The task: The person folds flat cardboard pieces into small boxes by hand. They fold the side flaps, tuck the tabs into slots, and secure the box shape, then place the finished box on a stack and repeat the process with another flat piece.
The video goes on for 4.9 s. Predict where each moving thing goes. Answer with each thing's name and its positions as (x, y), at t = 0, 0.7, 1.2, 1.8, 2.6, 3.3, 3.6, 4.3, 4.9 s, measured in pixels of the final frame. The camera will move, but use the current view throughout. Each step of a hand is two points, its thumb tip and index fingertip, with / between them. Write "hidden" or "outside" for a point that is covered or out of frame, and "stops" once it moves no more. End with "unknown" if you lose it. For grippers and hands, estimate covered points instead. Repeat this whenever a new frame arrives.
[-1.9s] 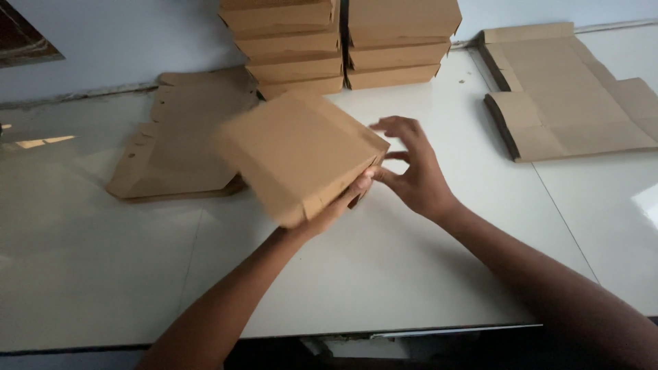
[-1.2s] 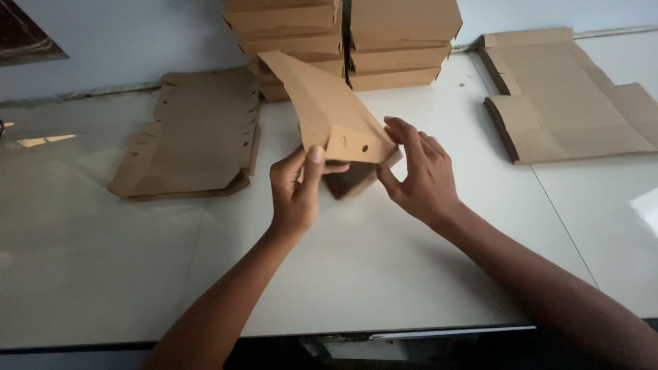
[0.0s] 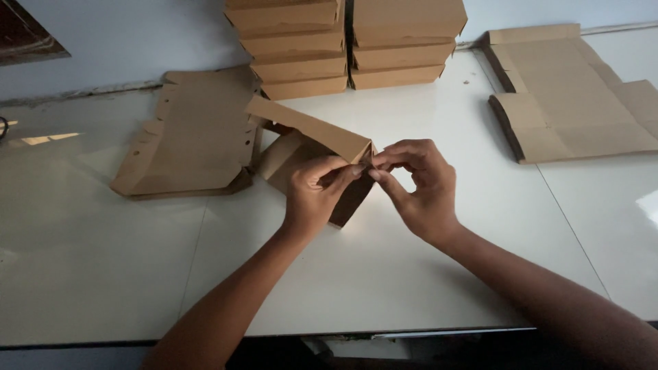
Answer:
brown cardboard box: (317, 156) (318, 158) (318, 158) (320, 161) (345, 169) (402, 173) (427, 170) (435, 170) (434, 170)
left hand: (365, 164)/(360, 172) (351, 162)/(357, 169) (356, 169)/(356, 170) (354, 167)/(360, 165) (338, 158)/(359, 148) (327, 145)/(324, 122) (353, 162)/(357, 144) (369, 176)/(368, 163) (359, 171)/(355, 169)
right hand: (373, 171)/(388, 153) (376, 172)/(392, 157) (376, 175)/(393, 161) (372, 184)/(384, 168) (404, 157)/(402, 137) (484, 114)/(457, 82) (369, 179)/(360, 138) (381, 167)/(428, 157) (368, 173)/(375, 178)

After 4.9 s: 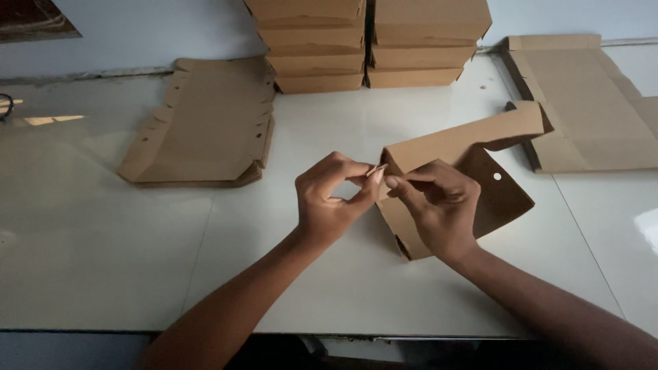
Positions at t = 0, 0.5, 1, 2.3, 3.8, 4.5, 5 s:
brown cardboard box: (458, 177) (456, 174) (453, 172) (435, 166) (433, 166) (430, 177) (371, 182)
left hand: (379, 173)/(376, 171) (384, 180)/(383, 175) (387, 179)/(380, 177) (394, 190)/(382, 183) (397, 208)/(380, 151) (406, 207)/(399, 171) (298, 142)/(319, 105)
right hand: (387, 176)/(393, 182) (384, 160)/(384, 177) (379, 160)/(389, 184) (395, 178)/(399, 177) (388, 183)/(386, 193) (386, 198)/(375, 188) (410, 151)/(404, 134)

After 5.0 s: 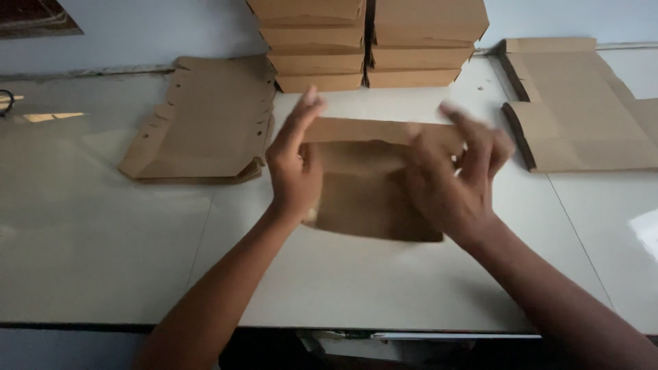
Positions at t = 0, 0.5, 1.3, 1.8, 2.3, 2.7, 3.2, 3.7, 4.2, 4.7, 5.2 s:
brown cardboard box: (375, 180) (380, 151) (403, 136) (408, 142) (386, 152) (353, 135) (384, 139) (380, 144) (383, 148) (382, 142) (385, 146)
left hand: (303, 140)/(325, 103) (323, 129)/(314, 127) (330, 136)/(335, 146) (332, 124)/(328, 93) (331, 140)/(319, 120) (298, 144)/(259, 99) (312, 130)/(321, 99) (342, 147)/(325, 108) (358, 158)/(353, 130) (349, 154)/(347, 119) (346, 151)/(354, 133)
right hand: (415, 149)/(410, 132) (448, 122)/(451, 127) (445, 121)/(444, 128) (458, 115)/(439, 115) (495, 108)/(448, 91) (446, 206)/(405, 99) (423, 124)/(428, 100) (425, 128)/(428, 103) (418, 130)/(443, 90) (429, 128)/(429, 88) (431, 134)/(431, 86)

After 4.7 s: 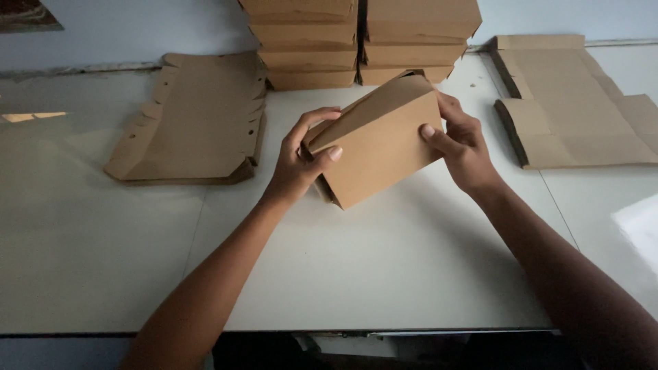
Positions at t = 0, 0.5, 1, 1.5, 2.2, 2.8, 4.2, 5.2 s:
brown cardboard box: (375, 139) (379, 143) (376, 156) (372, 161) (370, 158) (367, 157) (357, 170) (360, 179)
left hand: (343, 151)/(340, 116) (339, 149)/(347, 130) (338, 149)/(345, 134) (338, 150)/(344, 137) (344, 152)/(345, 144) (341, 151)/(340, 146) (336, 149)/(342, 142) (351, 194)/(366, 140)
right hand: (422, 125)/(422, 84) (424, 131)/(424, 82) (422, 129)/(421, 107) (416, 138)/(406, 113) (403, 143)/(413, 110) (402, 137)/(402, 117) (389, 151)/(379, 129) (388, 149)/(396, 103)

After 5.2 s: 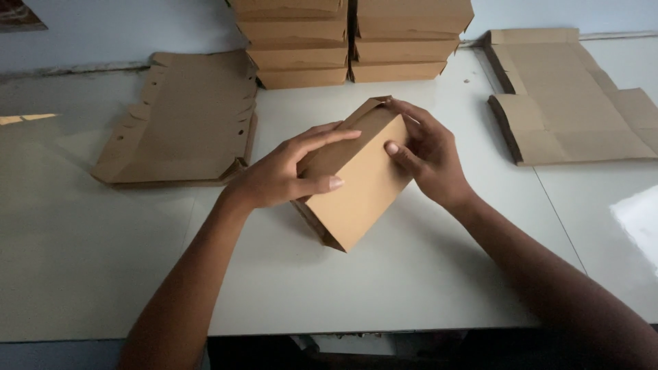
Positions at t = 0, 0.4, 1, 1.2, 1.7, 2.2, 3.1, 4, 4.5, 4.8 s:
brown cardboard box: (355, 175) (362, 162) (372, 137) (372, 137) (383, 146) (379, 164) (358, 163) outside outside outside
left hand: (345, 190)/(360, 135) (338, 191)/(359, 127) (334, 177)/(339, 104) (340, 169)/(344, 108) (358, 179)/(366, 121) (372, 196)/(377, 179) (373, 188)/(384, 181) (248, 163)/(242, 136) (258, 176)/(246, 187) (235, 162)/(237, 172)
right hand: (382, 143)/(390, 97) (399, 142)/(419, 107) (406, 144)/(477, 83) (414, 140)/(423, 79) (407, 156)/(417, 107) (410, 180)/(405, 174) (364, 199)/(369, 147) (497, 19)/outside (498, 34)/(472, 8) (469, 34)/outside

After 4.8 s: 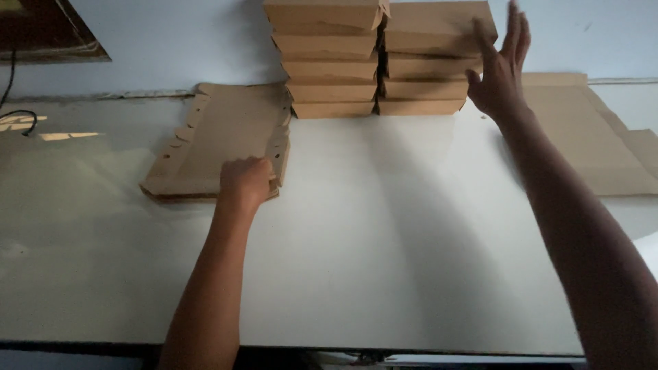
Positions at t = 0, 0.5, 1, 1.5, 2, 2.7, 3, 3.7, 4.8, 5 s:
flat die-cut cardboard piece: (225, 139) (226, 144) (224, 143) (211, 124) (231, 133) (208, 128) (172, 103) (361, 148) (408, 195) (405, 194)
left hand: (259, 177)/(260, 186) (250, 154)/(247, 167) (249, 155)/(249, 152) (193, 103)/(196, 118) (244, 122)/(235, 124) (197, 128)/(194, 124) (128, 96)/(128, 106) (361, 165)/(369, 162) (430, 274)/(433, 234) (416, 262)/(427, 231)
right hand: (473, 72)/(475, 18) (440, 182)/(431, 166) (429, 191)/(418, 179) (427, 190)/(419, 186) (372, 221)/(369, 215) (253, 206)/(249, 183) (255, 204)/(247, 185) (421, 153)/(422, 151) (422, 256)/(434, 248) (420, 247)/(447, 239)

